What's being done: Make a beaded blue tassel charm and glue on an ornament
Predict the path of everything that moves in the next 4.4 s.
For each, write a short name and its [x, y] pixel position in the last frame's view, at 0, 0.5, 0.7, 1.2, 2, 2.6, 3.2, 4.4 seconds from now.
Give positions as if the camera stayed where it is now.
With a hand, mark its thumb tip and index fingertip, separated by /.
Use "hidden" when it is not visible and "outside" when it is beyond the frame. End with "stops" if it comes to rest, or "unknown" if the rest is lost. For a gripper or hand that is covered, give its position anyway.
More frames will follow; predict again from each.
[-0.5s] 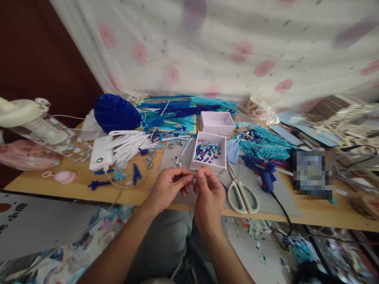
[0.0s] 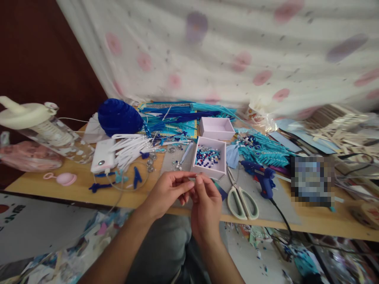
green and blue lighter: [221, 191] [221, 191] [221, 191] [221, 191] [221, 191] [221, 191] [209, 188] [204, 189]
left hand: [198, 183]/[201, 177] [202, 183]/[197, 190] [202, 183]/[199, 190] [183, 178]/[186, 176] [198, 179]/[196, 181] [196, 178]/[194, 183] [196, 178]/[194, 180] [196, 182]/[197, 186]
right hand: [199, 178]/[194, 180] [198, 179]/[194, 183] [200, 179]/[197, 181] [199, 179]/[196, 180] [198, 175]/[195, 174] [236, 198]/[238, 186] [210, 191]/[213, 183] [205, 184]/[200, 194]

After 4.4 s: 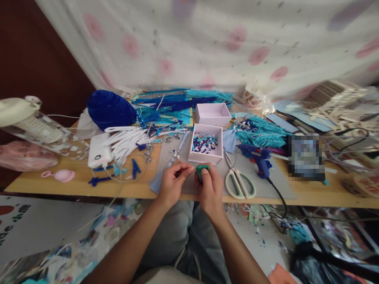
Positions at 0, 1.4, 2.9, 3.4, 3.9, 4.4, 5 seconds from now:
left hand: [194, 167]/[196, 171] [194, 167]/[194, 171] [193, 168]/[194, 174] [189, 163]/[194, 166] [188, 161]/[185, 174] [185, 157]/[184, 170] [180, 159]/[184, 152]
right hand: [203, 168]/[198, 178] [207, 173]/[205, 165] [194, 168]/[193, 167] [197, 166]/[193, 167] [193, 168]/[186, 166] [186, 166]/[186, 160] [195, 160]/[193, 163]

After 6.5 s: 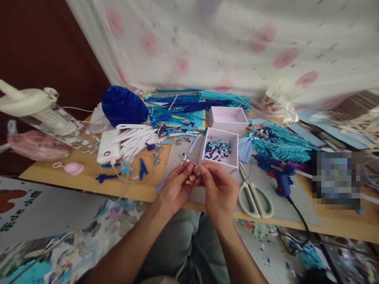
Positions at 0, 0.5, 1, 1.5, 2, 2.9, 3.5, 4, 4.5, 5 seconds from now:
light blue beaded tassel charm with cord: [184, 158] [184, 157] [185, 157] [185, 158] [185, 158] [185, 159] [183, 164] [181, 169] [182, 164] [182, 163]
left hand: [196, 167]/[195, 168] [196, 164]/[196, 168] [196, 165]/[193, 173] [195, 165]/[194, 173] [196, 165]/[196, 171] [199, 174]/[199, 180] [207, 166]/[203, 174] [203, 160]/[194, 166] [164, 157]/[164, 161] [181, 184]/[183, 186]
right hand: [201, 168]/[198, 170] [200, 169]/[196, 171] [198, 169]/[195, 171] [198, 169]/[195, 173] [198, 169]/[193, 171] [204, 177]/[202, 167] [201, 179]/[201, 171] [188, 174]/[191, 158] [203, 175]/[200, 176] [208, 184]/[205, 185]

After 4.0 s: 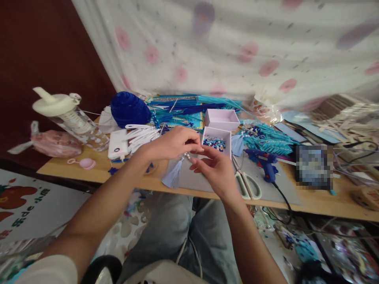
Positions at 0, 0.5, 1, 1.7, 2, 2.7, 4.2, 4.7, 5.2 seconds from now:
light blue beaded tassel charm with cord: [185, 157] [185, 154] [185, 153] [185, 154] [185, 153] [186, 155] [171, 151] [170, 166] [164, 151]
left hand: [202, 149]/[194, 154] [169, 150]/[169, 154] [185, 170]/[186, 173] [162, 161]/[164, 165] [166, 148]/[167, 151] [188, 102]/[195, 105] unknown
right hand: [190, 160]/[192, 149] [202, 161]/[200, 164] [206, 167]/[204, 169] [204, 175]/[201, 176] [209, 161]/[206, 164] [190, 104]/[193, 117] unknown

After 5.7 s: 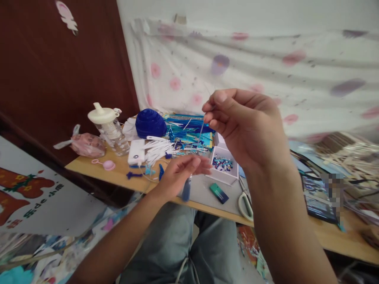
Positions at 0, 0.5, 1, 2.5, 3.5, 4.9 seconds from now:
light blue beaded tassel charm with cord: [189, 175] [197, 172] [198, 171] [200, 156] [202, 156] [210, 155]
left hand: [201, 159]/[210, 161] [201, 155]/[213, 163] [197, 150]/[213, 161] [170, 154]/[171, 154] [167, 155]/[170, 155] [200, 138]/[201, 137]
right hand: [210, 86]/[214, 103] [207, 105]/[212, 111] [207, 107]/[212, 113] [208, 117]/[210, 124] [210, 118]/[212, 125] [224, 112]/[225, 122]

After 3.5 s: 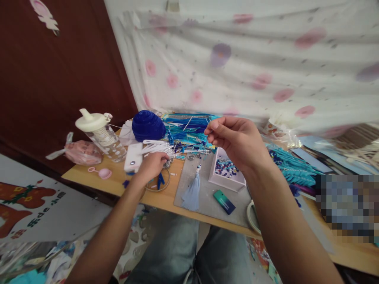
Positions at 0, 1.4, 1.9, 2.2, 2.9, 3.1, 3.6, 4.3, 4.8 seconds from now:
light blue beaded tassel charm with cord: [198, 169] [208, 168] [210, 174] [211, 181] hidden [198, 252] [194, 200] [195, 192] [197, 194]
small silver ornament: hidden hidden [200, 127] [203, 128] [202, 182] [201, 182] stops
left hand: [165, 160]/[169, 160] [201, 139]/[202, 138] [200, 128]/[199, 132] [208, 138]/[209, 136] [200, 182]/[204, 179] [193, 180]/[211, 185] [200, 203]/[198, 187] [195, 195]/[199, 187] [196, 195]/[202, 190]
right hand: [206, 122]/[210, 129] [224, 114]/[226, 125] [227, 115]/[229, 124] [240, 110]/[239, 122] unknown

